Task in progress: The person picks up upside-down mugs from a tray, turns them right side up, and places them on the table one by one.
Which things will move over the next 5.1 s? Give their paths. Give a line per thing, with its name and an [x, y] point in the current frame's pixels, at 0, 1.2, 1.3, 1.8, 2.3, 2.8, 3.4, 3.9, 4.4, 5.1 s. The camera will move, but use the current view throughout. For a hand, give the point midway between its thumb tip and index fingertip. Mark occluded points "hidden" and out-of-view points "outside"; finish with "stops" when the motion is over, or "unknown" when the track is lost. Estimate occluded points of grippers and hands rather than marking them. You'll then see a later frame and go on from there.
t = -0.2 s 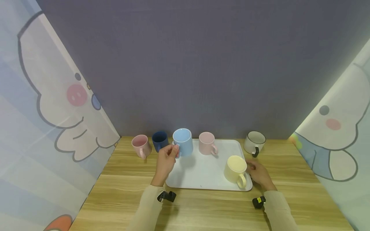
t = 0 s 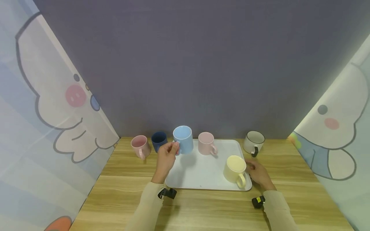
light blue mug: [183, 140] [191, 137] [191, 136] [190, 136] [191, 134] [199, 134] [204, 136] [206, 136] [217, 136] [259, 144]
left hand: [177, 149] [180, 146] [180, 146] [178, 147] [181, 146] [189, 146] [195, 149] [198, 150] [193, 155] [165, 170]
right hand: [248, 166] [248, 167] [248, 167] [248, 167] [253, 154] [214, 150] [213, 150] [213, 151] [224, 156] [264, 162]

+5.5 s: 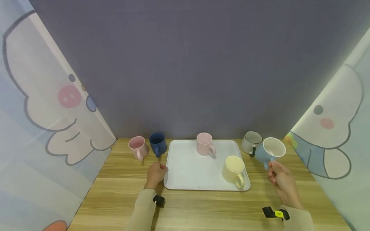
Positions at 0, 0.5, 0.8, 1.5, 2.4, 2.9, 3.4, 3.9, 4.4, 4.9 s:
pale yellow mug: [233, 169] [233, 169] [233, 169] [233, 169] [233, 169] [233, 169] [231, 168] [230, 166] [229, 164] [230, 157]
right hand: [273, 166] [274, 167] [273, 166] [272, 166] [271, 164] [250, 172] [242, 179] [239, 180] [240, 176] [240, 169]

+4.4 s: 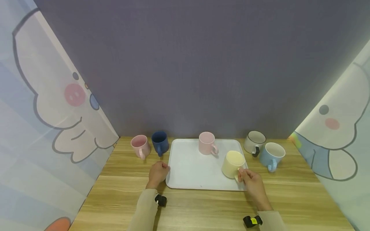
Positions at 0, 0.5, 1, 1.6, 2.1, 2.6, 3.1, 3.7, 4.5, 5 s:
pale yellow mug: [233, 164] [234, 157] [232, 151] [227, 148] [226, 145] [224, 143] [223, 143] [220, 142] [213, 142] [209, 143]
left hand: [167, 171] [167, 171] [166, 171] [166, 171] [167, 171] [166, 171] [167, 171] [199, 159] [208, 156] [208, 156]
right hand: [242, 176] [243, 169] [241, 162] [237, 159] [238, 158] [239, 158] [236, 158] [232, 157] [224, 157] [218, 161]

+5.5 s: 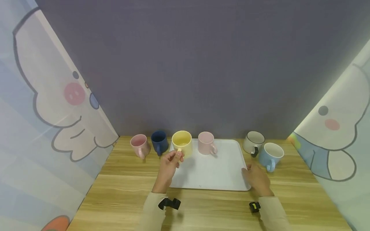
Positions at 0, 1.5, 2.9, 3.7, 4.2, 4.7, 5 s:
pale yellow mug: [182, 144] [150, 160] stops
left hand: [181, 156] [146, 172] [198, 156] [218, 150] [212, 151] [208, 153] [207, 152]

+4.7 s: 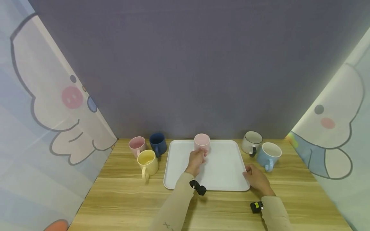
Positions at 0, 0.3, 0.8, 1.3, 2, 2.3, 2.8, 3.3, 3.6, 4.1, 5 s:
light pink mug: [202, 144] [202, 144] [201, 145] [200, 140] [201, 136] [203, 136] [204, 136] [204, 137] [205, 137] [208, 138] [213, 139]
left hand: [206, 153] [205, 153] [203, 153] [202, 149] [201, 144] [199, 144] [195, 146] [195, 147] [197, 148] [200, 149] [208, 155]
right hand: [248, 175] [248, 175] [248, 174] [248, 175] [248, 175] [248, 175] [248, 175] [248, 171] [230, 161] [218, 152] [222, 152]

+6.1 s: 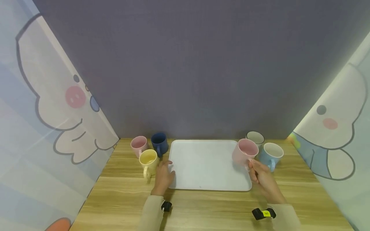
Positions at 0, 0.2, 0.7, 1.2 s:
light pink mug: [245, 152] [252, 155] [259, 160] [261, 165]
right hand: [254, 167] [260, 169] [267, 174] [268, 180]

